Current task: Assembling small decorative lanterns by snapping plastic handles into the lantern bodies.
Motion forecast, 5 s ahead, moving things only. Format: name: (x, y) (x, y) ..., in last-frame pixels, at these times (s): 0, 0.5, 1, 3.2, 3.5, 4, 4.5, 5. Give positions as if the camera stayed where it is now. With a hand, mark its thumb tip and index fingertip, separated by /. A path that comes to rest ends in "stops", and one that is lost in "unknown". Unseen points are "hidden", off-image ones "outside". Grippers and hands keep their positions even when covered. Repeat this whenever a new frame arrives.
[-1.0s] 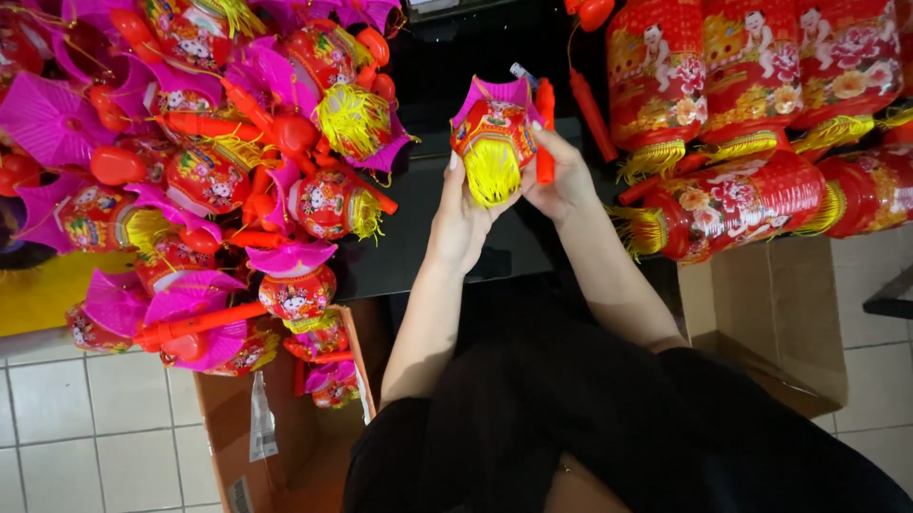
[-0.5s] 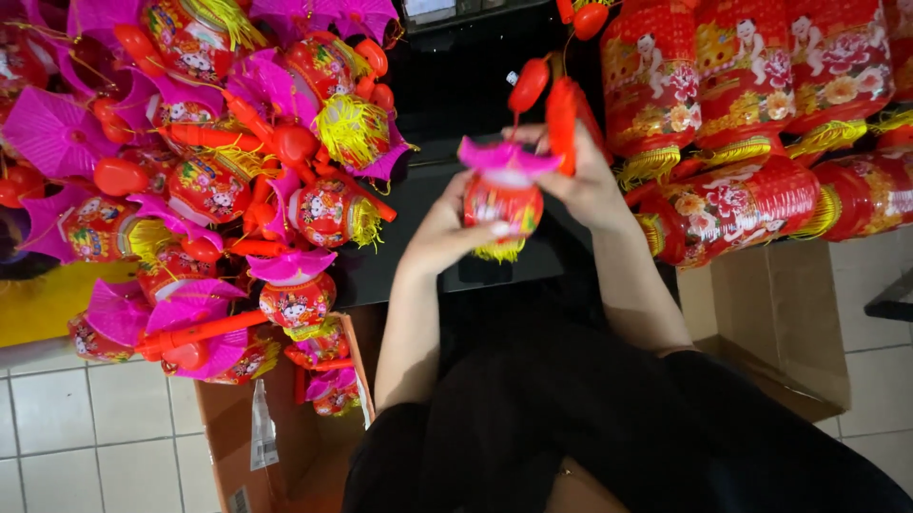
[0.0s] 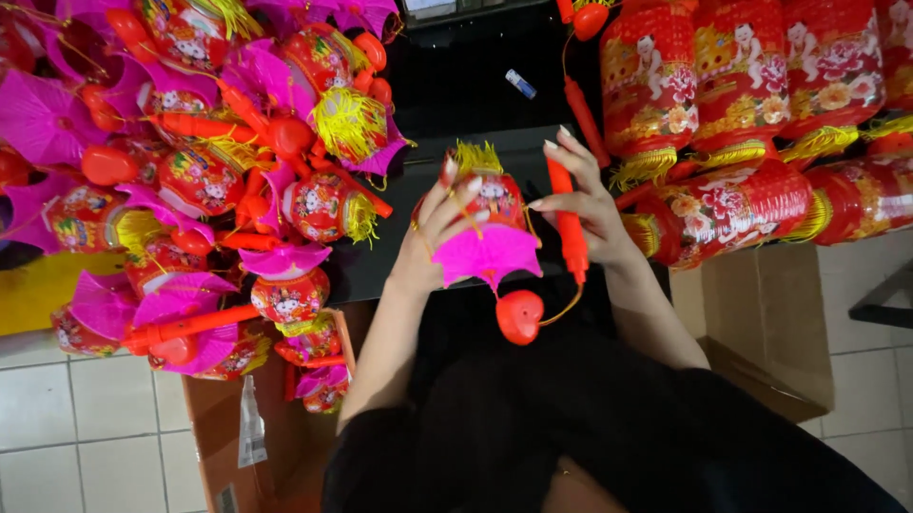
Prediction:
small red lantern with pink roof, yellow tassel and red handle: (486, 225) (375, 300) (282, 388) (309, 366) stops
small red lantern with pink roof, yellow tassel and red handle: hidden hidden hidden hidden (533, 104) (479, 100) (482, 149) (493, 162)
left hand: (494, 260)/(453, 164) (353, 311)/(317, 277) (234, 411)/(271, 388) (444, 183)/(362, 162) (498, 140)/(436, 90) (446, 136)/(434, 95) (453, 146)/(452, 111) (453, 121)/(442, 94)
right hand: (541, 213)/(533, 201) (426, 304)/(401, 263) (305, 374)/(277, 352) unknown

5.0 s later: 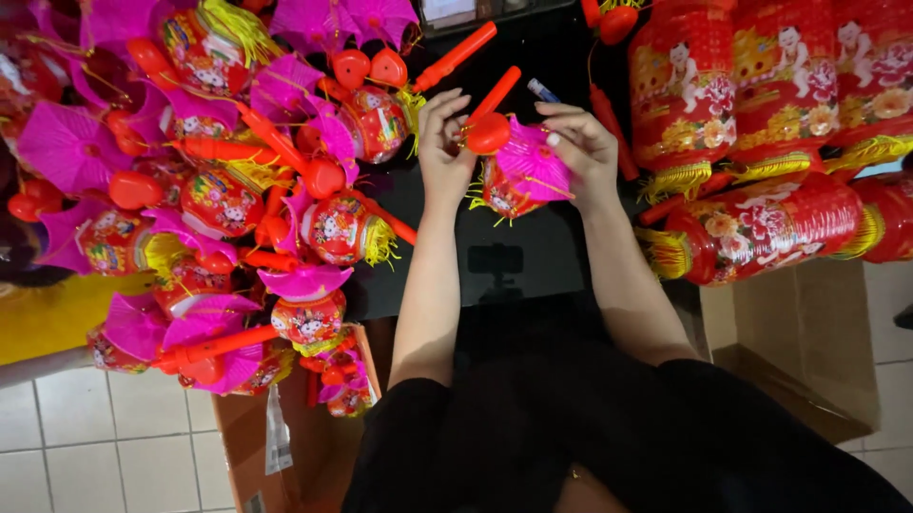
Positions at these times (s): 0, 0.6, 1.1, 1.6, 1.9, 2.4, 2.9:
small red lantern with pink roof, yellow tassel and red handle: (522, 171) (497, 200) (489, 187) (487, 228) (520, 226) (530, 213) (556, 174)
left hand: (480, 129)/(469, 103) (451, 122)/(445, 98) (396, 120)/(420, 105) (464, 126)/(468, 104) (491, 168)/(405, 133) (549, 268)/(499, 169) (523, 221)/(530, 210)
right hand: (547, 140)/(547, 126) (538, 140)/(532, 135) (596, 121)/(603, 110) (481, 204)/(487, 181) (540, 168)/(531, 168) (538, 172)/(515, 166) (591, 107)/(550, 117)

